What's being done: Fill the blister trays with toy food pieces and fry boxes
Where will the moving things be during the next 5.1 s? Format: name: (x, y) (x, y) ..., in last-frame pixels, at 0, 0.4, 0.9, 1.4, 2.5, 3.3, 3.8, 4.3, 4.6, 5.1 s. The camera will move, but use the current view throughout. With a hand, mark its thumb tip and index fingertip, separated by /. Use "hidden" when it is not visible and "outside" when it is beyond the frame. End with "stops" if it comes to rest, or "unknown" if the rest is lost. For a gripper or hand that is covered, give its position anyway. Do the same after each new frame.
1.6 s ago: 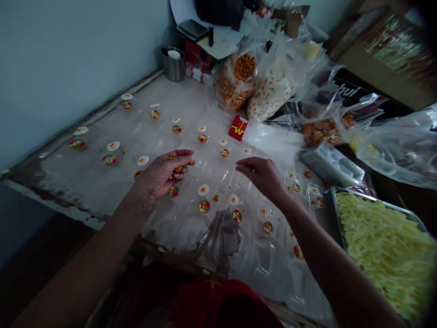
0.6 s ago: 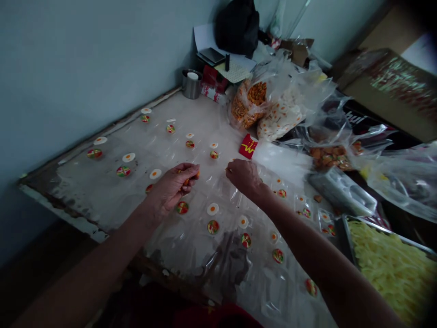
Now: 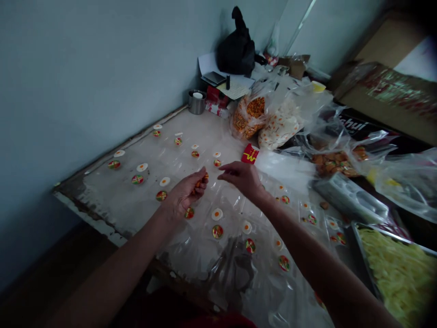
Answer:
handful of orange toy hot dogs: (201, 182) (185, 175) (170, 175) (173, 180) (151, 168) (140, 155) (141, 160) (120, 160) (104, 159) (100, 169)
small toy hot dog: hidden hidden hidden hidden (168, 152) (167, 142) hidden hidden hidden hidden
small toy hot dog: hidden hidden hidden hidden hidden hidden hidden (142, 146) (144, 131) (151, 134)
left hand: (207, 169)/(206, 178) (190, 161)/(195, 167) (180, 164)/(183, 163) (185, 162)/(182, 168) (160, 157)/(158, 160) (142, 144)/(148, 142) (145, 148)/(146, 143) unknown
right hand: (218, 176)/(219, 172) (213, 161)/(213, 163) (210, 162)/(211, 162) (182, 166)/(180, 165) (170, 153)/(171, 153) (170, 140)/(169, 140) (157, 142)/(157, 140) (148, 149)/(146, 148) (148, 131)/(147, 132) (152, 134)/(153, 133)

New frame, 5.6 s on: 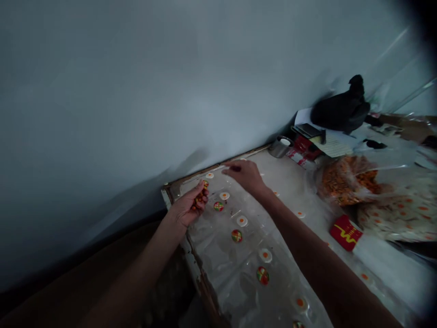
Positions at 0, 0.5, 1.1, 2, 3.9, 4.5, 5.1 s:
handful of orange toy hot dogs: (201, 199) (198, 216) (171, 206) (197, 207) (216, 205) (193, 209) (204, 215)
small toy hot dog: hidden (209, 195) (198, 179) stops
small toy hot dog: hidden hidden hidden (205, 191) hidden (212, 200) (212, 200)
small toy hot dog: hidden hidden hidden hidden (216, 192) (222, 231) hidden
left hand: (204, 184)/(204, 189) (199, 193)/(204, 200) (172, 194)/(176, 197) (208, 187)/(205, 196) (216, 191)/(222, 190) (189, 194)/(195, 193) (205, 200)/(209, 198)
right hand: (224, 173)/(223, 170) (208, 194)/(208, 192) (199, 178)/(198, 179) (203, 197)/(204, 193) (220, 190)/(221, 191) (224, 230)/(224, 234) (219, 222)/(218, 220)

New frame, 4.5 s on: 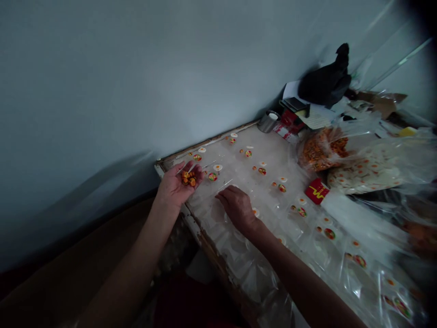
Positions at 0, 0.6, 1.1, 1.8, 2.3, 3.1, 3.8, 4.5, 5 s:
handful of orange toy hot dogs: (189, 178) (201, 181) (227, 182) (233, 190) (235, 189) (249, 202) (275, 217) (305, 258) (301, 257)
small toy hot dog: (217, 196) hidden hidden hidden hidden hidden (225, 193) stops
small toy hot dog: hidden (213, 185) (243, 196) (242, 219) hidden hidden hidden (248, 218) (248, 218)
small toy hot dog: hidden hidden hidden hidden hidden (286, 230) (277, 250) hidden hidden
small toy hot dog: hidden hidden hidden hidden hidden hidden hidden (326, 266) (360, 302)
left hand: (185, 164)/(190, 162) (201, 169)/(204, 166) (228, 171)/(230, 169) (235, 178)/(240, 178) (237, 177)/(245, 176) (253, 192)/(261, 190) (282, 207)/(291, 207) (335, 273)/(317, 257) unknown
right hand: (219, 195)/(219, 198) (215, 185)/(214, 184) (243, 201)/(242, 199) (245, 223)/(240, 226) (245, 214)/(247, 214) (280, 228)/(278, 225) (270, 249)/(275, 244) (327, 276)/(322, 266) (370, 308)/(357, 295)

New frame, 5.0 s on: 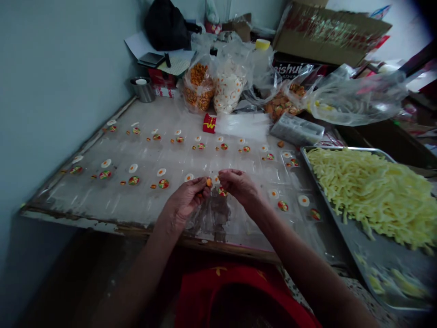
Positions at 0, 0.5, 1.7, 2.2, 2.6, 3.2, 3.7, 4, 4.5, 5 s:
handful of orange toy hot dogs: (187, 181) (189, 182) (224, 187) (223, 185) (221, 185) (222, 184) (236, 184) (254, 189) (253, 193) (266, 194)
small toy hot dog: (220, 178) (214, 193) hidden hidden hidden hidden hidden hidden (219, 193) (219, 193)
small toy hot dog: hidden (191, 175) (233, 176) (245, 197) (245, 196) (244, 199) hidden hidden hidden hidden
small toy hot dog: hidden hidden hidden hidden hidden hidden hidden (258, 182) (275, 206) (278, 208)
right hand: (220, 177)/(222, 175) (215, 193)/(212, 195) (233, 179)/(237, 178) (248, 198)/(243, 201) (249, 200)/(243, 201) (242, 198)/(245, 195) (245, 183)/(240, 180) (260, 187)/(256, 181) (285, 211)/(275, 209) (279, 206)/(279, 204)

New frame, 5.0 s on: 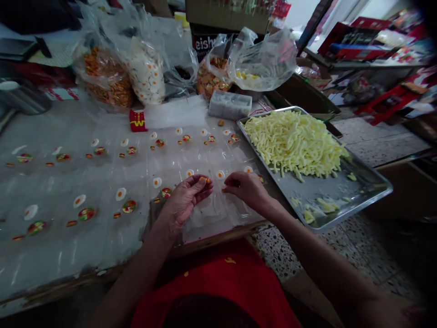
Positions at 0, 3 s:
right hand: (224, 188)/(224, 185) (253, 231)/(248, 218)

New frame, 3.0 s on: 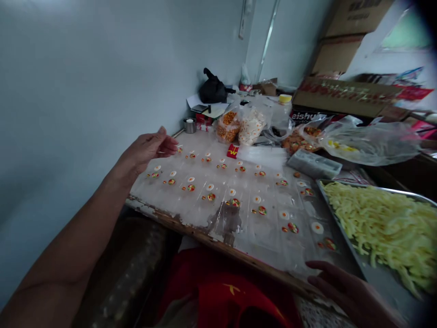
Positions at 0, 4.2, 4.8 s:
small dark toy piece: hidden (284, 174) (313, 185)
right hand: (311, 276)/(306, 267) (287, 178)/(285, 171) (316, 184)/(311, 184)

